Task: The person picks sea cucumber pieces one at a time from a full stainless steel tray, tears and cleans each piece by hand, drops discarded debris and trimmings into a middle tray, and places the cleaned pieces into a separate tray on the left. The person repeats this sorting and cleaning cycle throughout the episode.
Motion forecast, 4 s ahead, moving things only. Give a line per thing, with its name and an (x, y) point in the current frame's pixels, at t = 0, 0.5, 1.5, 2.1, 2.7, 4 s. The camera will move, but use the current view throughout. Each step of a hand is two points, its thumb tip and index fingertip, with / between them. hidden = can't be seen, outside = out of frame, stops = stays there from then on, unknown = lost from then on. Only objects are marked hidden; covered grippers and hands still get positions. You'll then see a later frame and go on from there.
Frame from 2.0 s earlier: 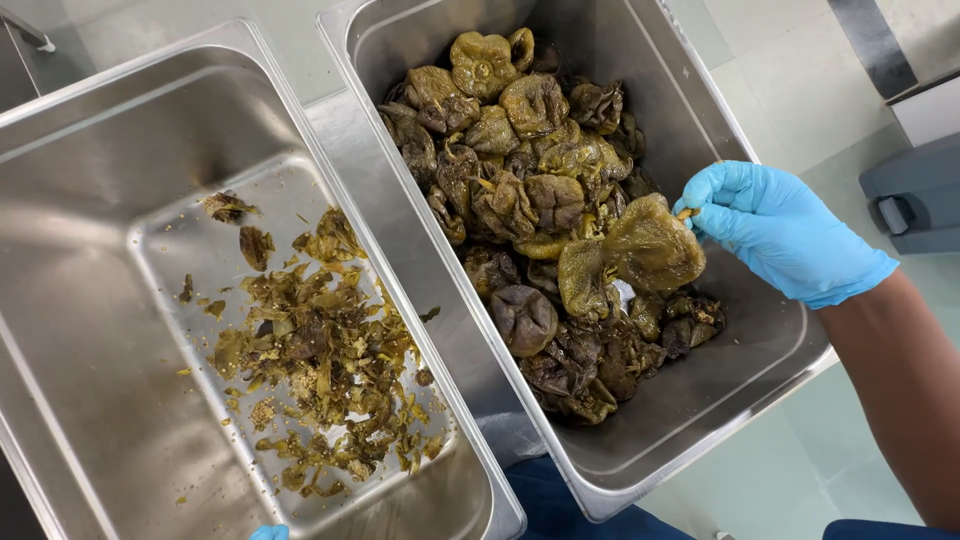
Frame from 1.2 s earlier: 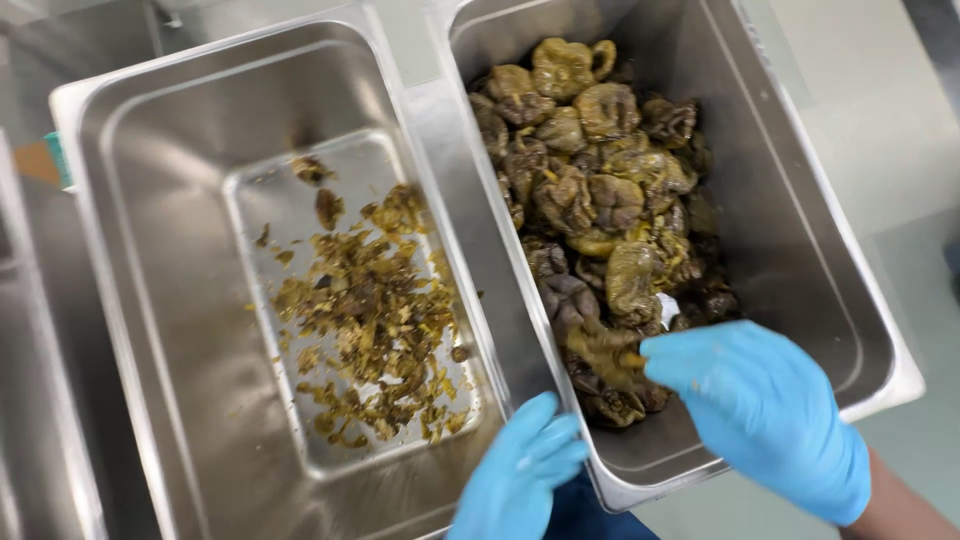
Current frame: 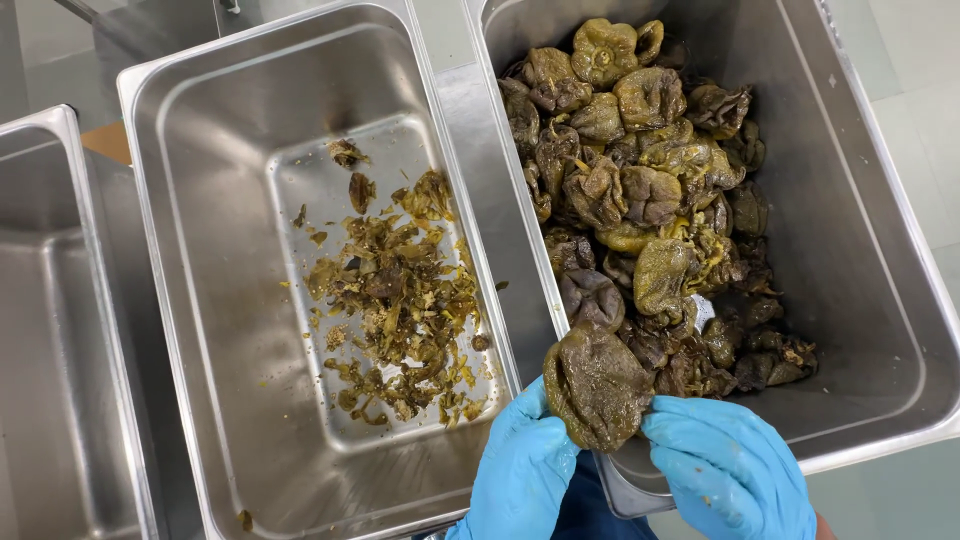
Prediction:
flat round olive-green piece: (597, 387) (635, 358) (615, 171) stops
left hand: (560, 426)/(572, 365) (596, 448)/(597, 381) (677, 504)/(680, 435) (676, 504)/(678, 437) (671, 494)/(664, 440) (667, 483)/(669, 423)
right hand: (650, 473)/(660, 451) (723, 363)/(714, 359) (679, 320)/(690, 296) (679, 304)/(693, 287) (694, 304)/(702, 287) (806, 341)/(792, 314)

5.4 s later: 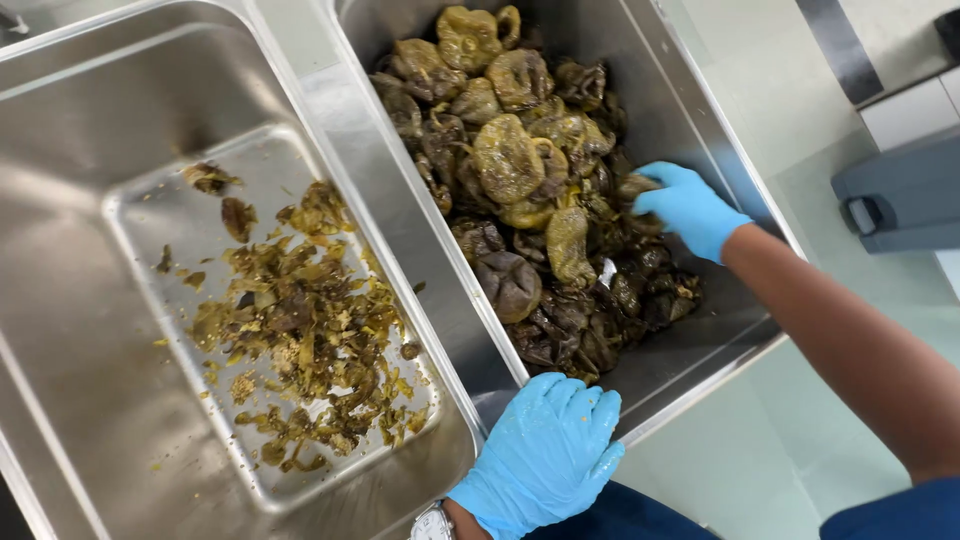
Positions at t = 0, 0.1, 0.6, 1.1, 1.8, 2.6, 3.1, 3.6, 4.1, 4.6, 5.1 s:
folded olive-brown piece: (642, 199) (649, 194) (604, 56) (505, 92) stops
small crumpled dark olive piece: hidden hidden hidden hidden (633, 292) (668, 288) (666, 282) (654, 203) hidden hidden hidden
left hand: (619, 453)/(607, 398) (618, 455)/(605, 398) (623, 459)/(614, 402) (618, 461)/(602, 417) (614, 464)/(599, 420) (610, 465)/(596, 406) (611, 456)/(597, 399) (618, 457)/(606, 399) (619, 459)/(607, 401) (615, 458)/(603, 404) (615, 464)/(599, 420)
right hand: (635, 205)/(629, 176) (652, 196)/(632, 172) (680, 151)/(654, 136) (657, 282)/(661, 256) (629, 317)/(626, 279) (691, 281)/(675, 262) (686, 243)/(668, 244) (675, 175)/(673, 178) (629, 236)/(632, 219) (631, 309)/(620, 258) (630, 315)/(619, 302)

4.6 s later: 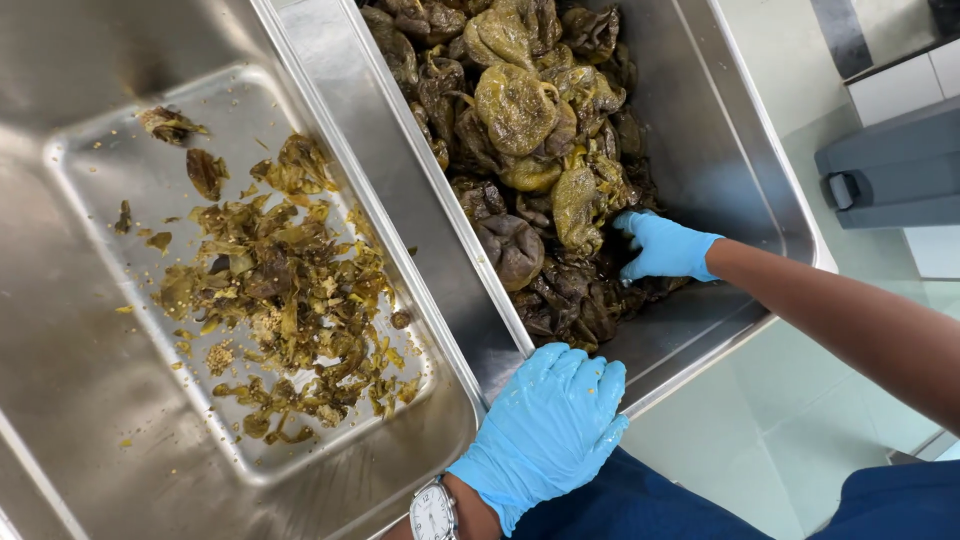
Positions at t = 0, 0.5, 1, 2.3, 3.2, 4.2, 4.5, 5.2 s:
left hand: (624, 424)/(612, 371) (623, 430)/(606, 387) (621, 426)/(609, 373) (621, 427)/(603, 384) (619, 420)/(599, 388) (618, 417)/(606, 379) (617, 421)/(601, 384) (617, 421)/(602, 376)
right hand: (625, 276)/(614, 224) (625, 282)/(613, 270) (621, 226)/(620, 240) (621, 249)/(657, 240) (637, 212)/(604, 224) (644, 213)/(611, 229) (669, 166)/(607, 213) (639, 218)/(621, 223)

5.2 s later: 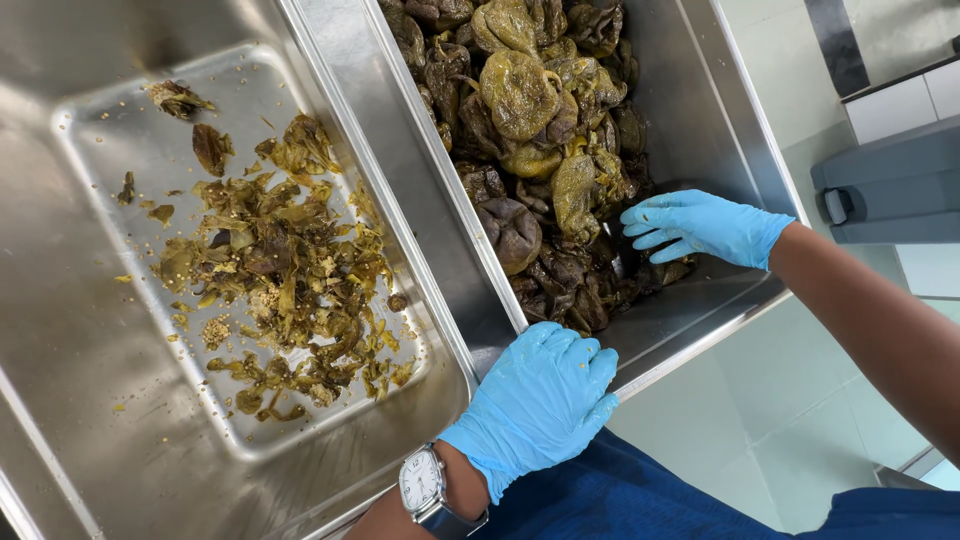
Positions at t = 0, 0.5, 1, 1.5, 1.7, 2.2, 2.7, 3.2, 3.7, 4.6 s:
long ragged dark olive strip: hidden hidden hidden hidden hidden hidden hidden hidden (638, 259) (623, 232)
seedy stem core: hidden hidden hidden hidden hidden hidden hidden hidden (680, 244) (685, 212)
left hand: (615, 406)/(601, 363) (618, 404)/(605, 363) (616, 404)/(607, 362) (627, 386)/(611, 348) (631, 394)/(611, 358) (621, 414)/(603, 378) stops
right hand: (640, 211)/(622, 217) (620, 213)/(620, 222) (605, 234)/(604, 244) (618, 231)/(647, 232) (617, 221)/(643, 225) (613, 219)/(621, 246) (682, 254)/(664, 235) (690, 267)/(679, 256) (697, 249)/(685, 238) (714, 201)/(704, 189)

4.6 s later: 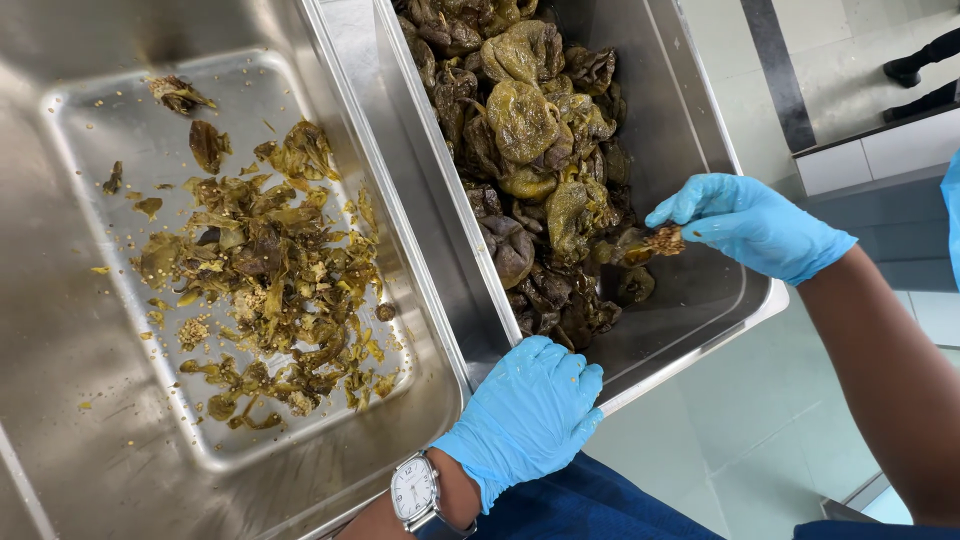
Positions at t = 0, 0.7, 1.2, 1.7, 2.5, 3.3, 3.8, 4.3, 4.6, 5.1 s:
long ragged dark olive strip: (618, 249) (618, 277) (609, 283) (600, 288) (639, 285) (700, 257) (688, 232) (715, 216) (763, 194) (817, 186)
seedy stem core: (665, 240) hidden hidden (618, 272) (674, 260) (724, 244) (712, 216) (717, 209) (724, 208) (756, 229)
left hand: (600, 419)/(589, 373) (595, 360)/(593, 289) (594, 366)/(588, 295) (596, 370)/(584, 299) (600, 359)/(585, 287) (673, 270)/(648, 256) (660, 257)/(634, 243) (659, 247)/(639, 239) (664, 230)/(655, 233) (676, 229)/(678, 238)
right hand: (691, 232)/(683, 220) (631, 257)/(623, 253) (602, 326)/(600, 278) (613, 295)/(597, 269) (664, 279)/(650, 248) (691, 255)/(712, 223) (682, 232)/(708, 197) (694, 221)/(716, 188) (703, 219)/(723, 191) (725, 233)/(762, 208)

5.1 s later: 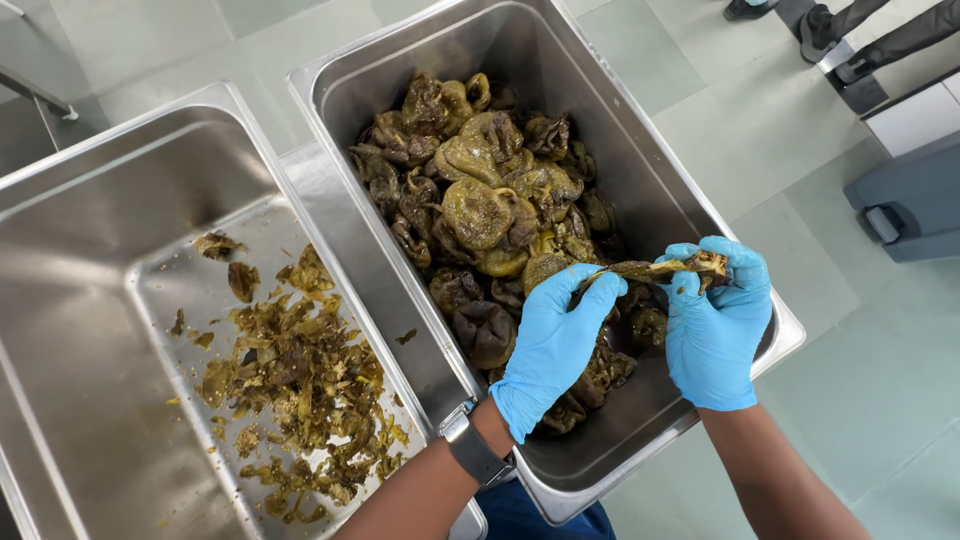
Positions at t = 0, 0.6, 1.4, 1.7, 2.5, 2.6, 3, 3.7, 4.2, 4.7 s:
long ragged dark olive strip: (633, 270) (633, 267) (570, 307) (576, 312) (586, 313) (588, 313) (587, 316) (588, 324) (598, 342) (537, 249)
seedy stem core: (706, 267) (710, 263) (605, 301) (606, 304) (616, 287) (618, 286) (619, 282) (633, 278) (664, 249) (638, 269)
left hand: (615, 284)/(626, 289) (604, 283)/(623, 291) (597, 333)/(567, 288) (597, 329)/(573, 319) (602, 335)/(582, 357) (601, 335)/(571, 358) (598, 333)/(594, 353) (594, 337)/(599, 354) (598, 349)/(604, 369) (534, 143)/(546, 170)
right hand: (677, 275)/(707, 245) (682, 274)/(714, 242) (595, 313)/(593, 279) (589, 324)/(584, 290) (606, 301)/(601, 271) (608, 296)/(602, 269) (618, 287)/(608, 265) (641, 281)/(622, 260) (665, 263)/(646, 247) (619, 277)/(639, 241)

